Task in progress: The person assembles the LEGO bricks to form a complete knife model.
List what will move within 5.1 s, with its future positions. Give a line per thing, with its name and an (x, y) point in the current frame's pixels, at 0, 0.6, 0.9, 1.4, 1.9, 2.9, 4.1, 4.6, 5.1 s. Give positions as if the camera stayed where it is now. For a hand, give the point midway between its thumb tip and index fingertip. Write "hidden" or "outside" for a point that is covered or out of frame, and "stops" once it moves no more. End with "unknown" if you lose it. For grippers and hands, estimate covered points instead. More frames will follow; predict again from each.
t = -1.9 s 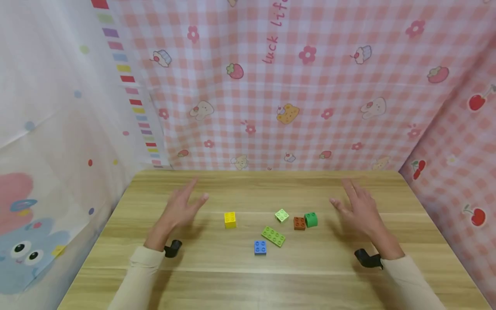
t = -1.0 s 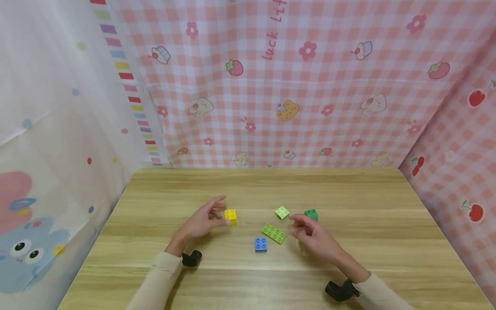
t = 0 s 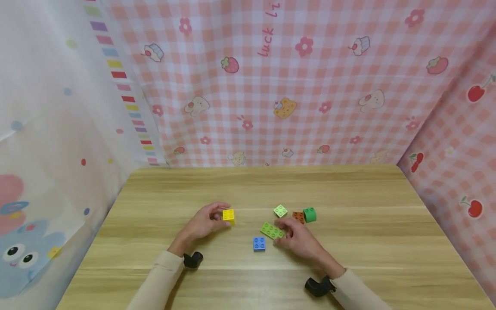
yellow square brick: (229, 216) (230, 218) (231, 218) (235, 224) (236, 225) (237, 226) (237, 231) stops
long lime green plate: (272, 231) (273, 231) (272, 231) (270, 230) (262, 224) (246, 214) (235, 222) stops
left hand: (230, 212) (230, 215) (232, 216) (236, 220) (235, 222) stops
right hand: (272, 228) (272, 231) (273, 231) (271, 229) (264, 223) (248, 214) (237, 219) stops

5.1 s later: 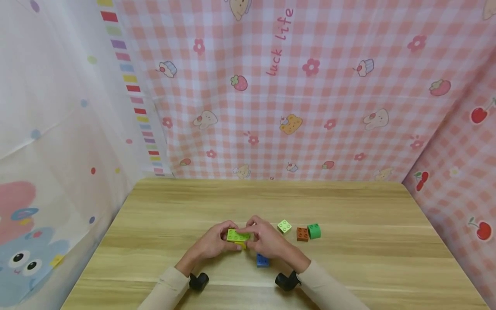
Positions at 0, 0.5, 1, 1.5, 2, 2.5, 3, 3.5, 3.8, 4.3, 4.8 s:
right hand: (240, 234) (239, 234) (238, 233) (238, 234) (240, 234) (239, 235) (239, 235) (244, 230) (256, 230) (262, 241) (260, 251)

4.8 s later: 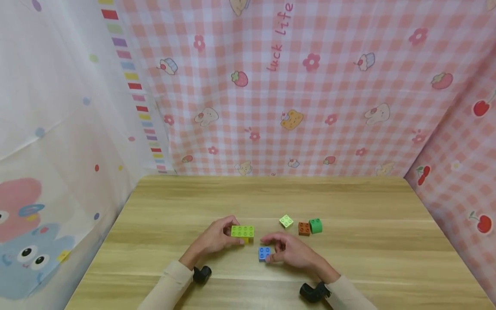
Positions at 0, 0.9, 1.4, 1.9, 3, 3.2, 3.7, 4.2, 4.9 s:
blue square brick: (264, 254) (264, 253) (264, 251) (262, 229) (242, 227) stops
right hand: (261, 246) (262, 248) (261, 246) (260, 226) (241, 224) stops

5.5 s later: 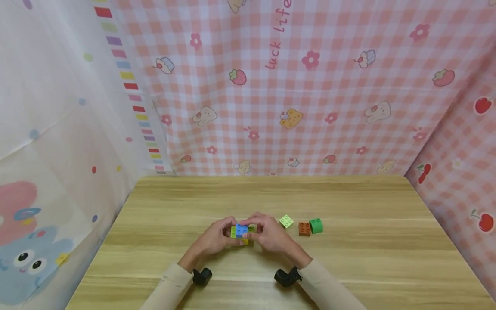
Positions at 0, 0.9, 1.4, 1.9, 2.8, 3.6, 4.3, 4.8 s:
light green square brick: (286, 221) (286, 221) (286, 221) (286, 221) (283, 225) (281, 226) (276, 225) (266, 218)
right hand: (241, 226) (241, 226) (250, 221) (273, 215) (279, 222) (277, 223) (273, 222) (264, 215)

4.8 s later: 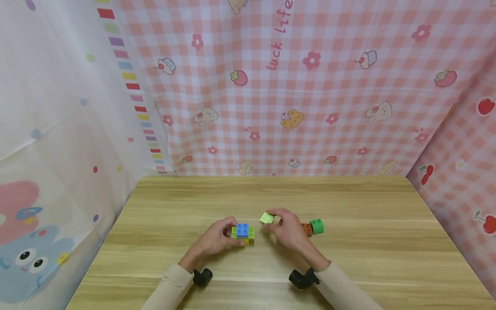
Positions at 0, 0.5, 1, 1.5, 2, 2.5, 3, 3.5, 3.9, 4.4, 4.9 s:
light green square brick: (267, 219) (259, 214) (252, 212) (244, 213) (242, 220) (241, 224) stops
right hand: (264, 215) (256, 212) (249, 210) (241, 212) (239, 218) (239, 221) stops

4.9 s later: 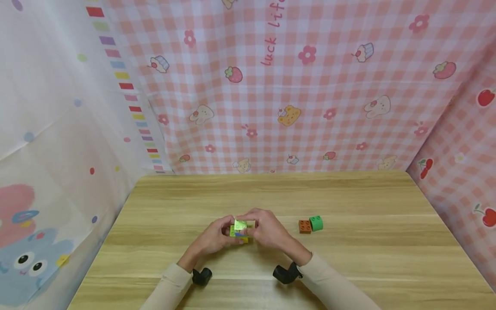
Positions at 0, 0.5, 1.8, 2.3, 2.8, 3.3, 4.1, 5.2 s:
right hand: (239, 222) (238, 223) (238, 223) (257, 217) (281, 215) (294, 218) (295, 223) (293, 231)

